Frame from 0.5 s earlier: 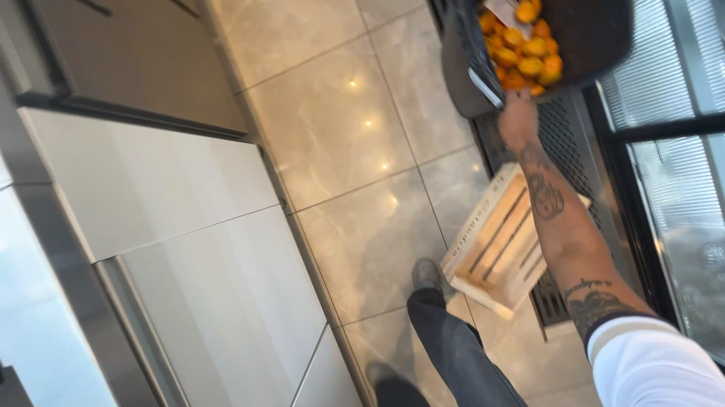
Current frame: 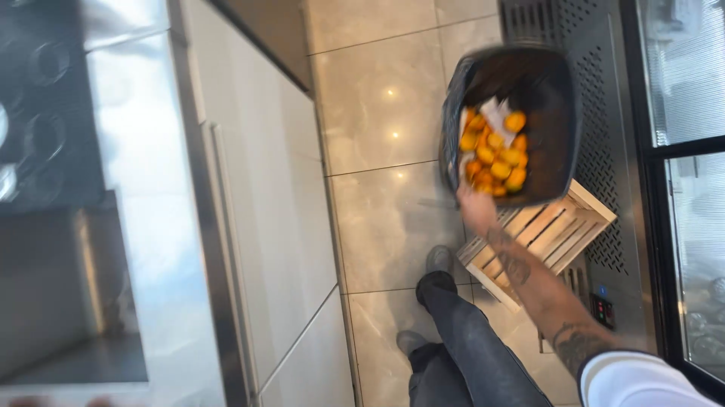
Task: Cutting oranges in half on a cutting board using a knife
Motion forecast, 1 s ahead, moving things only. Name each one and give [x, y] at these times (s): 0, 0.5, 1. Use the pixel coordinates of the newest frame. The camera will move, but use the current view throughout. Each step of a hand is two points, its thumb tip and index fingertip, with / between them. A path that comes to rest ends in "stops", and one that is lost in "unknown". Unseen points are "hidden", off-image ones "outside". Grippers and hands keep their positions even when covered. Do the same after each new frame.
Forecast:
black trash bin with orange peels: [511, 127] [427, 228] [312, 331]
small kitchen knife: [446, 203] [421, 295] [219, 185]
right hand: [469, 198]/[463, 190] [432, 310]/[435, 297] [253, 195]/[239, 187]

